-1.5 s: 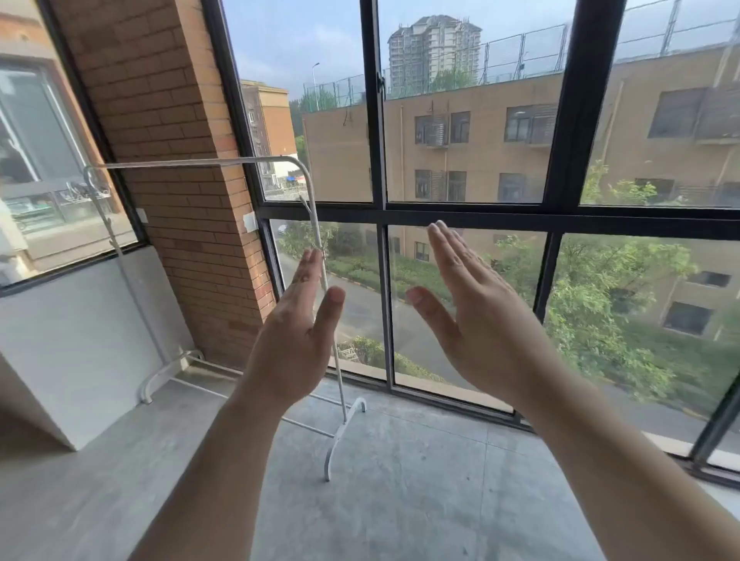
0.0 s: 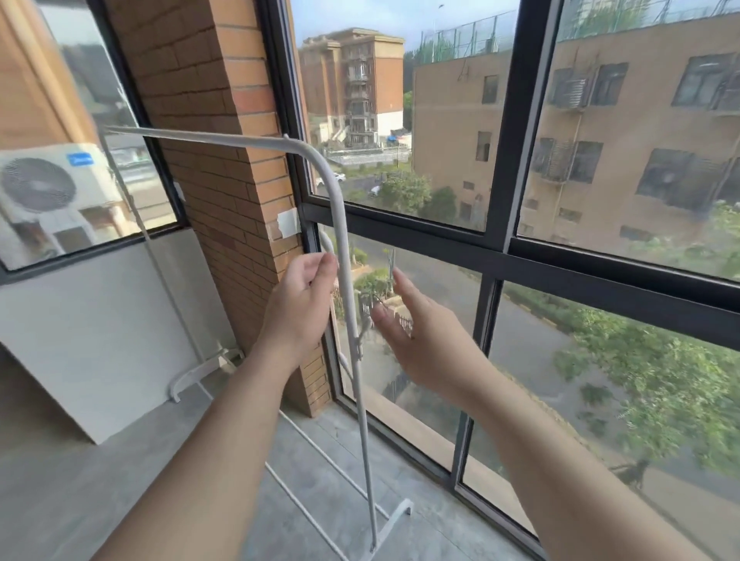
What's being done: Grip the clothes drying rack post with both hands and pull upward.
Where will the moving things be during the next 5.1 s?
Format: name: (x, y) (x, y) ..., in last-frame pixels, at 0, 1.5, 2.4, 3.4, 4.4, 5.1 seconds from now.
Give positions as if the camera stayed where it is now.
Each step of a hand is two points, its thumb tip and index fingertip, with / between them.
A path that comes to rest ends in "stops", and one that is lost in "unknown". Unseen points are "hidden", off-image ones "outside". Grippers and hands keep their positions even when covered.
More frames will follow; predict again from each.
white metal clothes drying rack: (350, 318) (341, 256) (338, 263) (332, 270) (348, 278) (351, 297)
left hand: (335, 250)/(333, 256) (366, 250)/(358, 269) (365, 266)/(353, 278) (364, 278)/(361, 286) (393, 290)/(386, 297) (402, 314)/(391, 324)
right hand: (372, 308)/(395, 261) (338, 369)/(341, 373) (334, 373)/(341, 380) (341, 380)/(347, 382) (365, 404)/(382, 401) (373, 434)/(390, 431)

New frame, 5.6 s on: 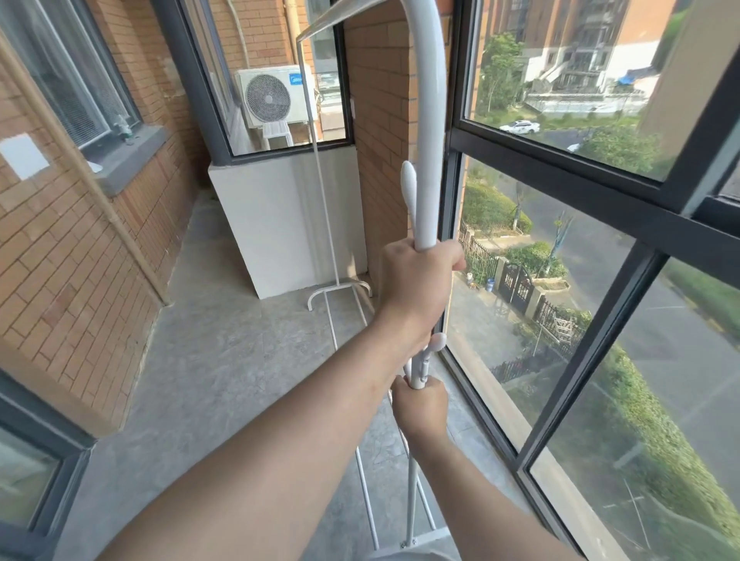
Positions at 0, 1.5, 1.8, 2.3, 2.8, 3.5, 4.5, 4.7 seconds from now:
white metal clothes drying rack: (425, 229) (587, 368) (633, 443) outside hidden hidden hidden hidden
left hand: (458, 263)/(445, 277) outside outside unknown
right hand: (399, 386)/(413, 394) outside outside outside outside unknown

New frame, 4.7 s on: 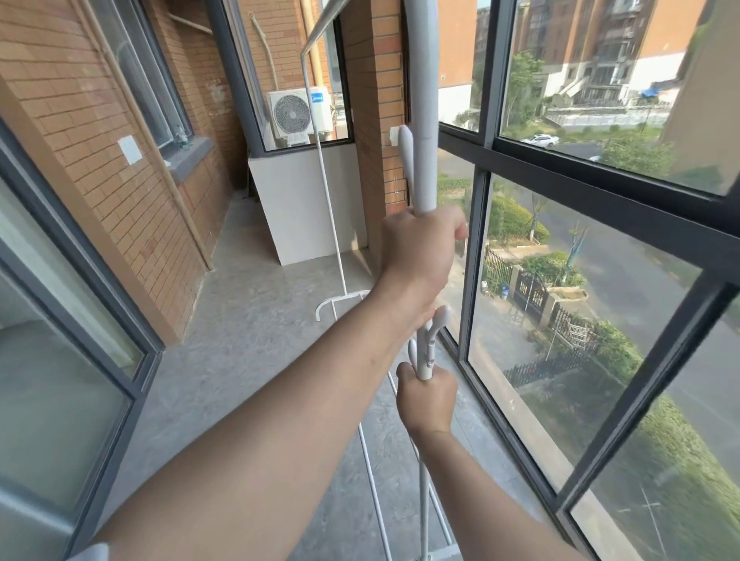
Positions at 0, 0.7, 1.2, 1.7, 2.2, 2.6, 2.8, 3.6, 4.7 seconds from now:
white metal clothes drying rack: (424, 197) (432, 211) (460, 216) (467, 224) (507, 230) (547, 243) (571, 247) (688, 283) outside
left hand: (463, 234)/(443, 242) (424, 320)/(388, 328) (486, 371)/(454, 384) (619, 458)/(595, 499) outside unknown
right hand: (407, 374)/(422, 387) (379, 453)/(386, 478) (398, 499)/(413, 538) outside outside outside outside outside outside

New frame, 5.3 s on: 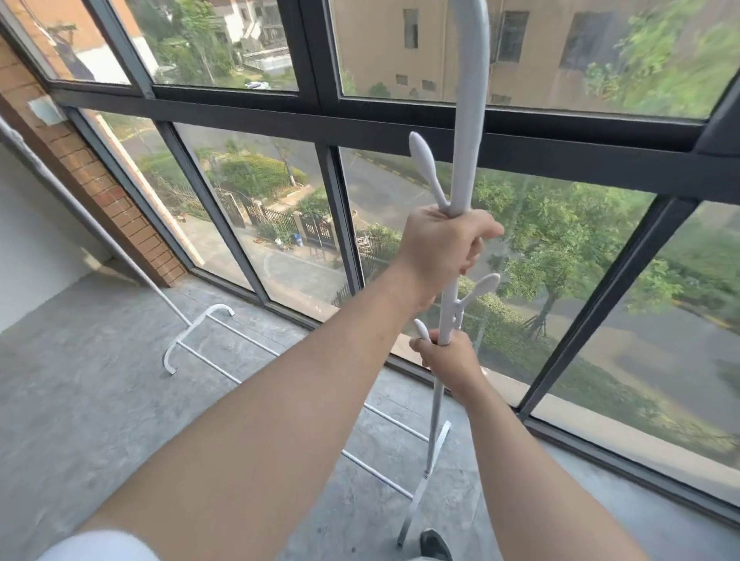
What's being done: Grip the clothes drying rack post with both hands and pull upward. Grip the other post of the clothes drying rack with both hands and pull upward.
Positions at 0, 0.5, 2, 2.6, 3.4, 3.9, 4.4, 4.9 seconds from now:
white metal clothes drying rack: (460, 197) (490, 210) (13, 134) (13, 134) (13, 134) (13, 134) (13, 134) (13, 124)
left hand: (489, 239)/(473, 254) (488, 233)/(473, 246) outside outside outside (3, 127)/outside (31, 135)/(34, 141) (29, 140)/(10, 138)
right hand: (414, 342)/(423, 352) (406, 337)/(424, 340) outside outside outside outside outside outside

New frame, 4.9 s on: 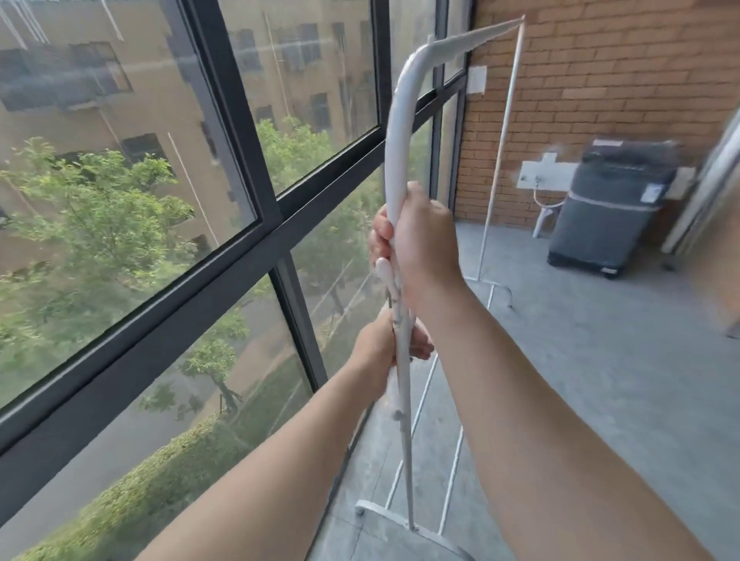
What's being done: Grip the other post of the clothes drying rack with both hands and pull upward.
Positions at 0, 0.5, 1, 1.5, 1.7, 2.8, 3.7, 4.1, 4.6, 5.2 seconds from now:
white metal clothes drying rack: (400, 301) (407, 301) (418, 315) (418, 313) (419, 319) (457, 266) (453, 190) (471, 165) (478, 150) (465, 128)
left hand: (398, 327)/(414, 336) (401, 331)/(395, 336) (414, 363)/(418, 378) (419, 408)/(422, 405) (418, 405)/(425, 404) (448, 356)/(461, 354) (446, 272)/(449, 263) (463, 246)/(468, 239) (470, 227)/(477, 221) (460, 199)/(464, 193)
right hand: (404, 193)/(389, 222) (402, 205)/(381, 237) (410, 210)/(394, 240) (412, 202)/(395, 242) (412, 204)/(398, 243) (471, 156)/(463, 184) (468, 107)/(459, 124) (484, 92)/(480, 106) (490, 85)/(486, 97) (476, 75)/(472, 85)

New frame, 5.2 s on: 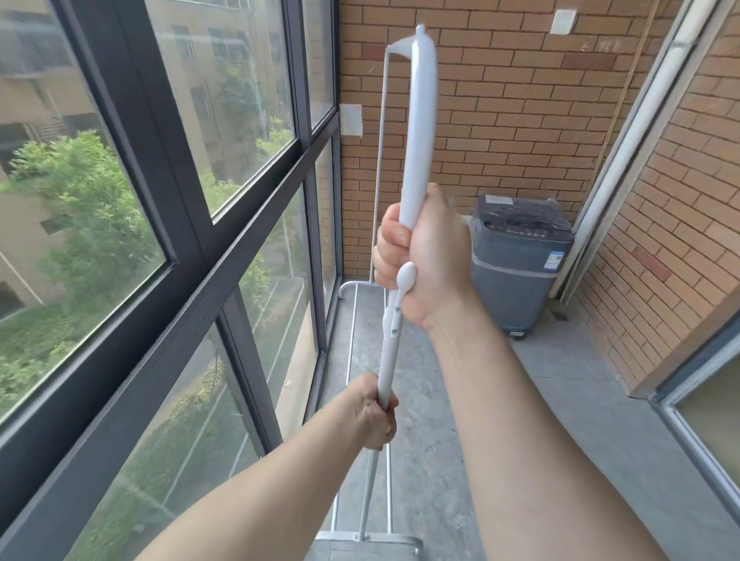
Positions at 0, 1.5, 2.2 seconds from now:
white metal clothes drying rack: (393, 320) (377, 219) (376, 223)
left hand: (383, 414)/(390, 404) (374, 315)/(381, 307) (373, 310)/(377, 325)
right hand: (410, 199)/(411, 238) (381, 150)/(384, 166) (388, 144)/(359, 170)

